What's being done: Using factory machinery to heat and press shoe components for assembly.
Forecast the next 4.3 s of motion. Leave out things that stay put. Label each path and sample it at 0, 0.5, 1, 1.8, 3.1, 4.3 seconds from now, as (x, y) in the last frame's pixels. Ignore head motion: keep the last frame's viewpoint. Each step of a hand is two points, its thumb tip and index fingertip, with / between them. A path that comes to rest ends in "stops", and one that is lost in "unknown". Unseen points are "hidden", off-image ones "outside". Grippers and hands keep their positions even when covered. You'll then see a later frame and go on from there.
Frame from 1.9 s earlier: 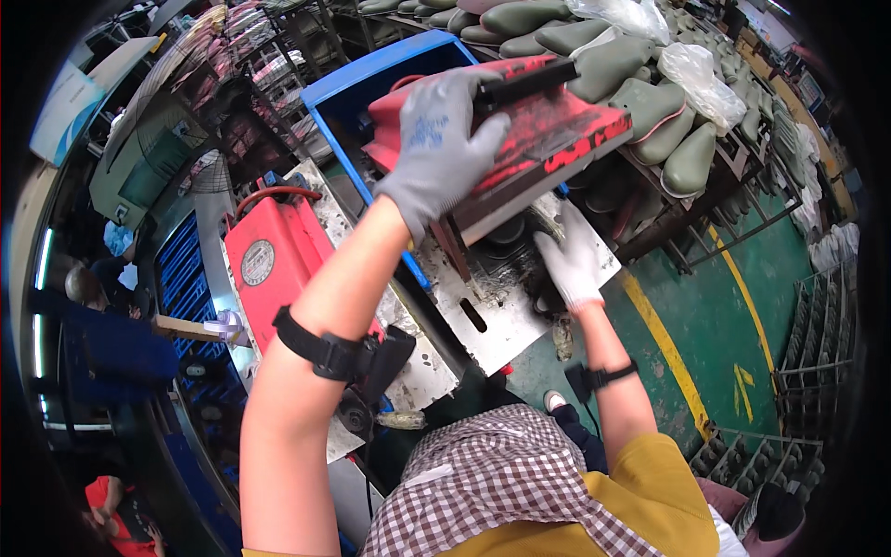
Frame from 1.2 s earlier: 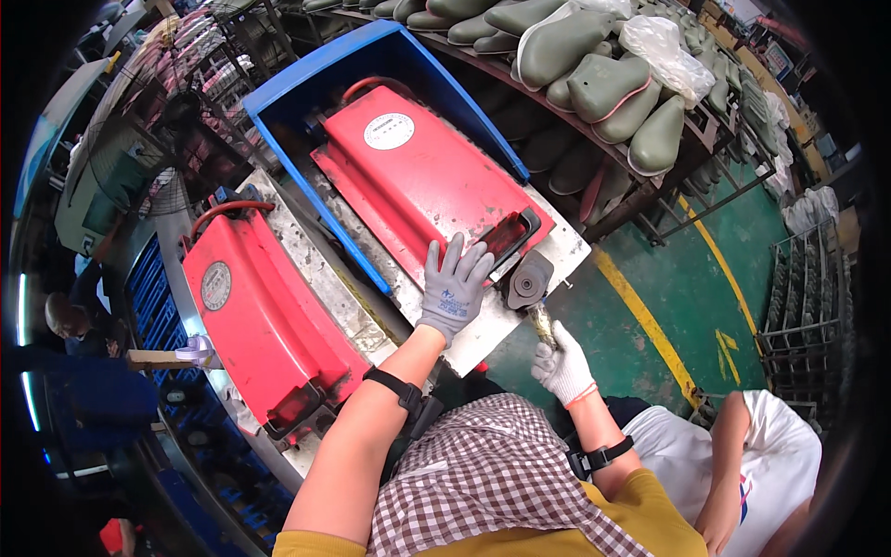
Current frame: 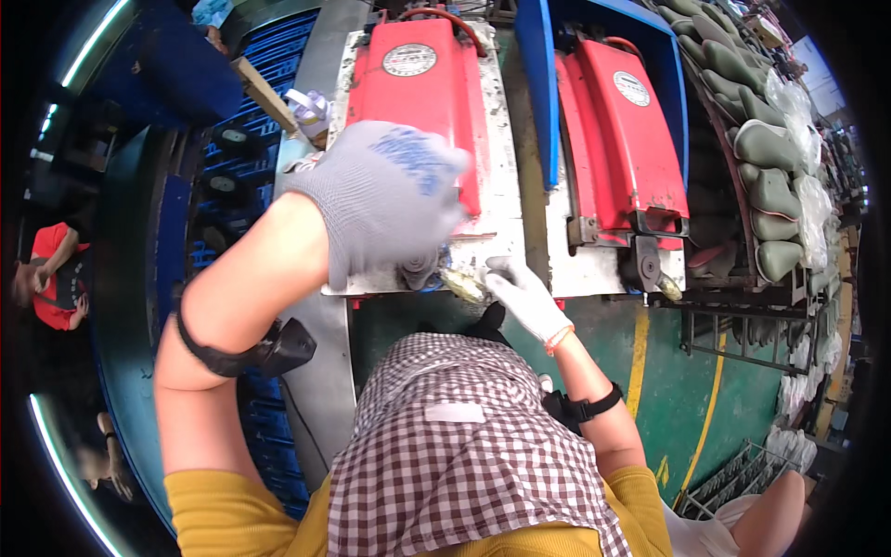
metal cam latch with taped lever: (439, 276) (415, 272) (419, 271) (422, 273) (428, 283) (405, 278)
left hand: (440, 225)/(433, 198) (444, 228)/(430, 220) (450, 230)/(427, 226) (456, 231)/(430, 227) (448, 235)/(425, 229) (421, 78)/(419, 55)
right hand: (485, 282)/(487, 267) (434, 285)/(442, 285) (434, 286)/(442, 291) (436, 285)/(444, 291) (414, 316)/(432, 336) (421, 208)/(433, 204)

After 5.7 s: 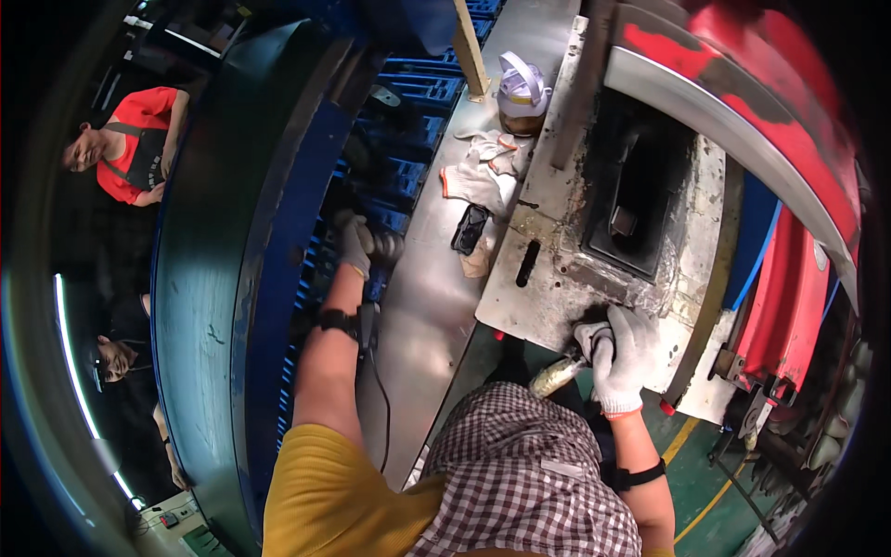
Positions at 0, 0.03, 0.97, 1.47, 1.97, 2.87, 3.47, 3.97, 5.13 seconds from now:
red press lid with black handle: (752, 97) (752, 97) (752, 97) (752, 97) (752, 97) (689, 167) (654, 181) stops
metal cam latch with taped lever: (582, 354) (582, 354) (582, 354) (582, 354) (582, 354) (582, 354) (596, 358) (610, 344) (612, 342)
black shoe on green last: hidden hidden hidden (426, 276) (642, 182) hidden hidden hidden hidden
left hand: (370, 218)/(368, 216) (362, 212)/(359, 210) (325, 320)/(311, 306) (391, 322)/(419, 291) (606, 151)/outside (730, 290)/(704, 266) (645, 313)/(635, 290) (641, 316)/(629, 292) (752, 382)/(777, 359)
right hand: (609, 340)/(616, 311) (610, 340)/(615, 311) (623, 338)/(633, 312) (519, 366)/(538, 299) (627, 197)/(666, 164) (626, 383)/(624, 386) (565, 365)/(548, 354) (641, 380)/(636, 365) (761, 409)/(769, 400)

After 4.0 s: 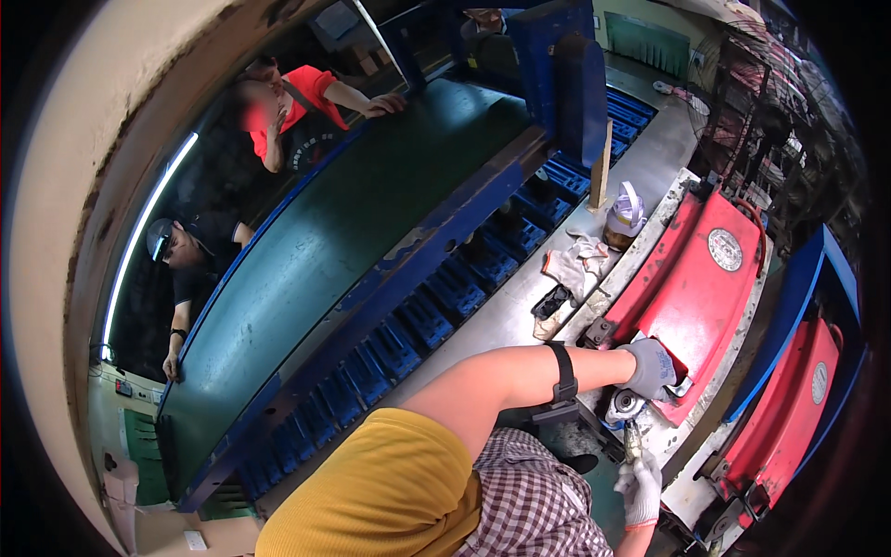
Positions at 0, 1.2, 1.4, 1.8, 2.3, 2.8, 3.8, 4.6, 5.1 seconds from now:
black shoe on green last: hidden hidden hidden hidden hidden (770, 469) (571, 342) (446, 235) (503, 262)
left hand: (657, 399)/(653, 382) (733, 479)/(760, 459) (727, 503)/(755, 492) (730, 493)/(743, 489) unknown
right hand: (639, 462)/(638, 452) (732, 535)/(741, 530) (737, 520)/(741, 505) (675, 537)/(691, 542) (749, 455)/(777, 447) (758, 481)/(761, 463) (593, 401)/(598, 357) (630, 446)/(635, 421) (514, 439)/(499, 414)

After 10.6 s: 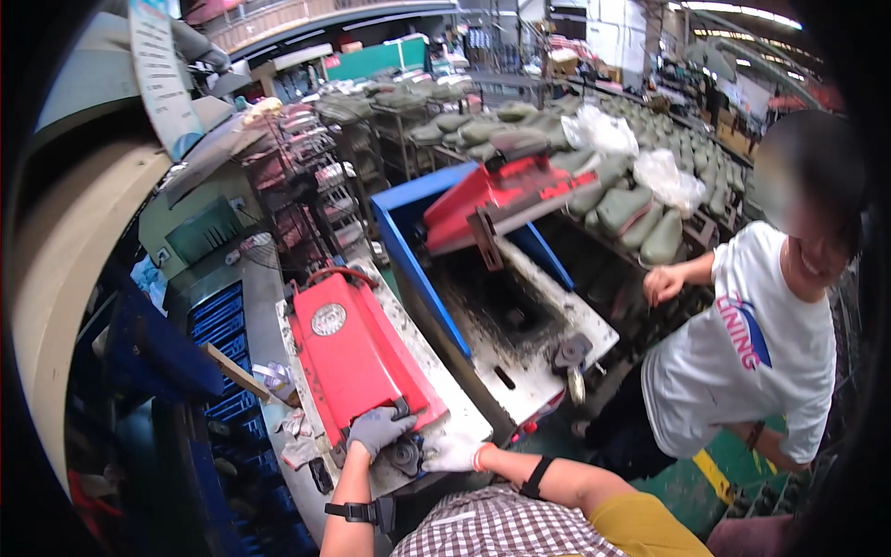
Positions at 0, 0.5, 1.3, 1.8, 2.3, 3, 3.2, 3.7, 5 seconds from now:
left hand: (417, 421)/(397, 423) (319, 334)/(311, 325) (408, 419)/(391, 423) (412, 418)/(395, 423) (410, 419)/(392, 427) (409, 419)/(391, 426) (407, 418)/(391, 423) (418, 421)/(412, 411) (392, 382)/(375, 380)
right hand: (426, 467)/(424, 451) (427, 465)/(429, 451) (421, 464)/(425, 453) (421, 464)/(428, 454) (421, 465)/(425, 453) (488, 449)/(493, 449) (596, 407)/(593, 420) (533, 422)/(537, 436) (417, 493)/(434, 494)

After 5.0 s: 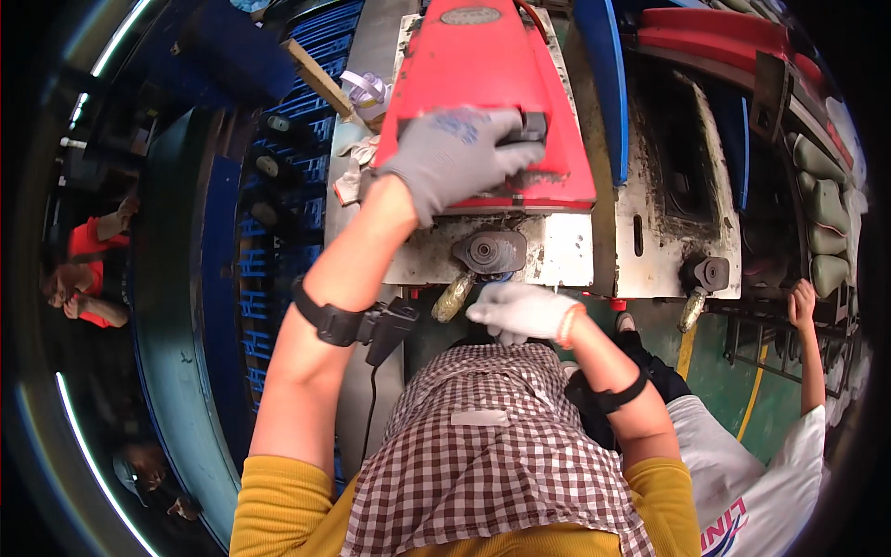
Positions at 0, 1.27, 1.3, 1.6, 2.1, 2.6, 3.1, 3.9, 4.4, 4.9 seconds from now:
red press lid with black handle: (480, 104) outside stops
black shoe on green last: hidden (297, 271) (291, 277) (282, 266) (265, 247) (265, 247) hidden hidden hidden hidden
left hand: (537, 155)/(509, 137) (294, 269)/(298, 264) (287, 270)/(289, 267) (271, 253)/(257, 255) (363, 260)/(341, 244) (408, 238)/(382, 219) (396, 228)/(381, 224) (391, 227)/(381, 228) (405, 225)/(380, 227) (401, 226)/(376, 231)
right hand: (469, 306)/(483, 313) (472, 246)/(472, 212) (469, 246)/(468, 214) (476, 247)/(467, 221) (464, 238)/(466, 225) (470, 235)/(470, 225) (610, 247)/(617, 219) (614, 254)/(614, 235) stops

